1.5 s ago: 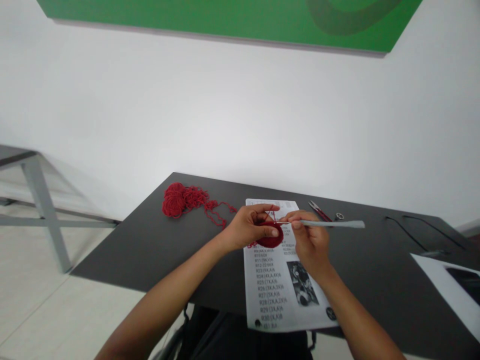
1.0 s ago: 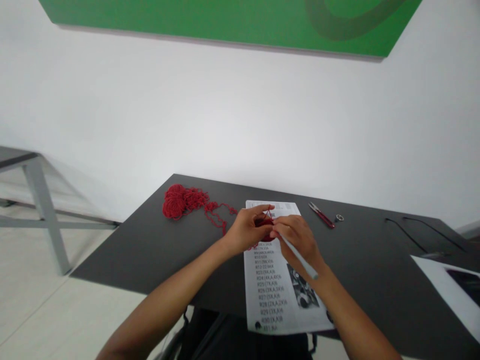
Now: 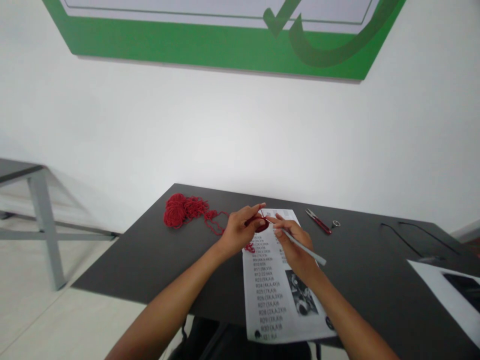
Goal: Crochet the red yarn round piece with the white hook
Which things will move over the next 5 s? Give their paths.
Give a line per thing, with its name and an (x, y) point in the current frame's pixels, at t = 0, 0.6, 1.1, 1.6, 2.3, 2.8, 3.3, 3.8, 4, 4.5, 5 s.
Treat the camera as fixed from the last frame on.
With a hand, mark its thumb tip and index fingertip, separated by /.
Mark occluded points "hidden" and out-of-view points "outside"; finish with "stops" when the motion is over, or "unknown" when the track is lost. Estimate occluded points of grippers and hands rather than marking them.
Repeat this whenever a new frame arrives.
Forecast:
white crochet hook: (295, 241) (298, 239) (302, 232) (302, 237) (303, 240) (297, 237) (307, 233) (311, 234) (311, 237) (296, 258) (287, 257)
red round crochet piece: (259, 224) (258, 221) (267, 233) (267, 240) (259, 243) (257, 247) (267, 238) (267, 239) (267, 239) (266, 235) (270, 237)
left hand: (262, 220)/(266, 204) (261, 217)/(264, 207) (273, 230)/(272, 215) (274, 229)/(274, 217) (263, 235)/(270, 219) (259, 235)/(271, 227) (276, 237)/(275, 220) (278, 237)/(276, 220) (279, 237)/(276, 221) (277, 233)/(276, 217) (275, 229)/(275, 214)
right hand: (274, 229)/(271, 227) (279, 228)/(275, 227) (281, 226)/(275, 226) (280, 231)/(276, 232) (286, 237)/(282, 237) (292, 231)/(286, 238) (282, 228)/(280, 227) (287, 228)/(282, 230) (284, 230)/(280, 231) (275, 237)/(269, 235) (276, 237)/(270, 231)

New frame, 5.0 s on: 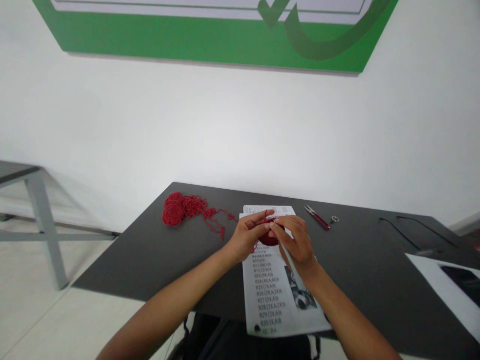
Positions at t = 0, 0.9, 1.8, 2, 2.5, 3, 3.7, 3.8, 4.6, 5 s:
white crochet hook: (285, 254) (293, 253) (293, 243) (292, 247) (290, 253) (301, 231) (300, 240) stops
red round crochet piece: (269, 234) (267, 236) (259, 222) (258, 220) (256, 217) (266, 230) (264, 234) (264, 233) (259, 236) (258, 237)
left hand: (273, 226)/(274, 212) (271, 223)/(272, 211) (263, 218)/(264, 203) (261, 216)/(264, 203) (260, 215)/(263, 205) (268, 224)/(269, 213) (270, 228)/(270, 215) (269, 228)/(269, 215) (259, 224)/(265, 215) (258, 224)/(264, 217)
right hand: (274, 234)/(268, 229) (274, 233)/(267, 229) (272, 230)/(267, 229) (271, 232)/(264, 222) (270, 235)/(264, 234) (278, 222)/(272, 223) (275, 232)/(273, 233) (277, 232)/(273, 233) (285, 232)/(278, 233) (287, 231)/(280, 235)

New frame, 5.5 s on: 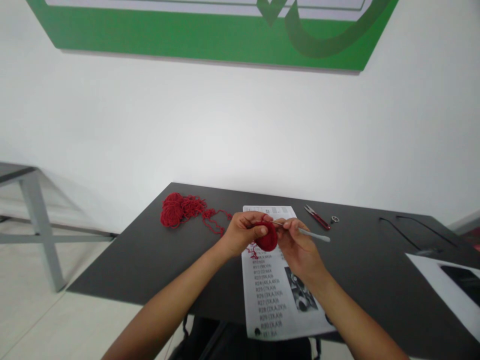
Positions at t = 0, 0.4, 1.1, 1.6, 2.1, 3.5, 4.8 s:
white crochet hook: (299, 231) (306, 232) (313, 231) (312, 243) (286, 256) (295, 244) (298, 225)
red round crochet piece: (265, 236) (266, 234) (268, 236) (267, 235) (269, 235) (259, 223) (264, 231)
left hand: (269, 232)/(270, 222) (275, 231)/(272, 218) (277, 232)/(273, 220) (275, 231)/(273, 217) (277, 230)/(275, 213) (260, 215)/(263, 204) (266, 225)/(270, 215)
right hand: (291, 223)/(285, 229) (282, 223)/(278, 223) (286, 224)/(282, 227) (280, 230)/(276, 231) (273, 234)/(267, 228) (272, 230)/(268, 229) (290, 218)/(283, 223)

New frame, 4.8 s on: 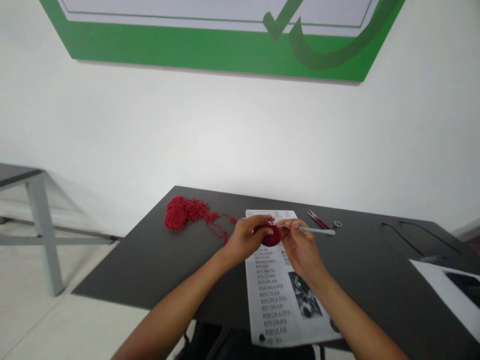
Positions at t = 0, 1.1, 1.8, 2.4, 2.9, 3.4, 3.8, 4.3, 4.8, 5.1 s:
white crochet hook: (303, 229) (305, 241) (308, 240) (305, 234) (316, 233) (321, 238) (322, 251) (321, 240) (293, 262) (292, 269)
red round crochet piece: (269, 235) (270, 243) (264, 239) (271, 238) (274, 242) (272, 241) (273, 240) (274, 241) (275, 244) (271, 240)
right hand: (295, 222)/(288, 227) (285, 236)/(283, 233) (296, 236)/(288, 238) (295, 226)/(288, 229) (296, 224)/(289, 228) (294, 229)/(290, 232) (288, 236)/(286, 237) (292, 229)/(288, 231) (276, 238)/(272, 233) (275, 243)/(270, 238)

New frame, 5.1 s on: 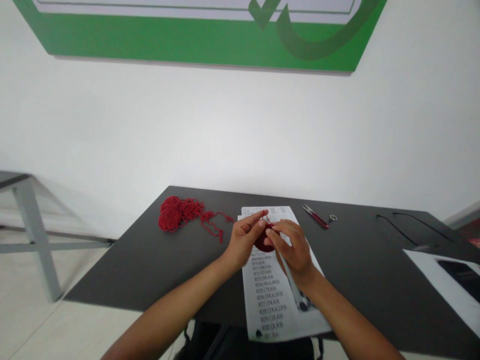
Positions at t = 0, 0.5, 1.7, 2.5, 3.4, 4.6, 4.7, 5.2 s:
white crochet hook: (287, 266) (296, 261) hidden (297, 246) (300, 237) (306, 227) (309, 227) (312, 239)
red round crochet piece: (265, 238) (264, 239) (261, 234) (259, 238) (255, 238) (263, 237) stops
left hand: (267, 222)/(268, 212) (271, 236)/(269, 209) (263, 224)/(264, 208) (272, 232)/(268, 213) (260, 231)/(265, 211) (276, 234)/(269, 211) stops

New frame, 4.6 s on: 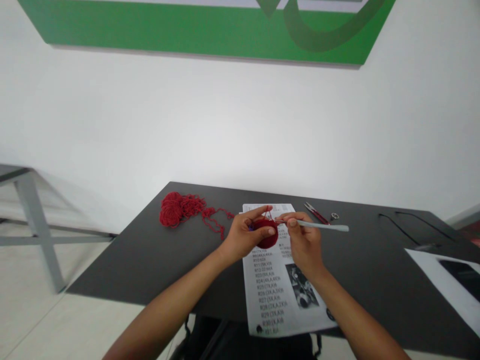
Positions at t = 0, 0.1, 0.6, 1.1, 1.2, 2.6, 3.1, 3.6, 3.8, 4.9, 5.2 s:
white crochet hook: (309, 224) (312, 224) (315, 236) (301, 256) (304, 255) (294, 259) (298, 256) (292, 247) (294, 244) (299, 243) (301, 241)
red round crochet piece: (265, 234) (265, 234) (265, 234) (264, 232) (264, 232) (266, 236) (265, 231) (256, 217) (254, 217) (261, 234) (260, 236)
left hand: (278, 231)/(271, 208) (278, 231)/(271, 208) (277, 232)/(270, 208) (274, 229)/(270, 209) (274, 229)/(270, 209) (269, 223)/(266, 203) (267, 219)/(270, 210) (259, 213)/(258, 197) (258, 213)/(259, 199) (268, 221)/(267, 209) (268, 229)/(269, 208)
right hand: (288, 218)/(283, 221) (290, 218)/(284, 221) (283, 226)/(280, 227) (276, 233)/(269, 233) (276, 232)/(270, 232) (272, 235)/(268, 229) (275, 231)/(270, 226) (273, 230)/(267, 228) (277, 228)/(269, 219) (276, 232)/(271, 232) (277, 234)/(274, 235)

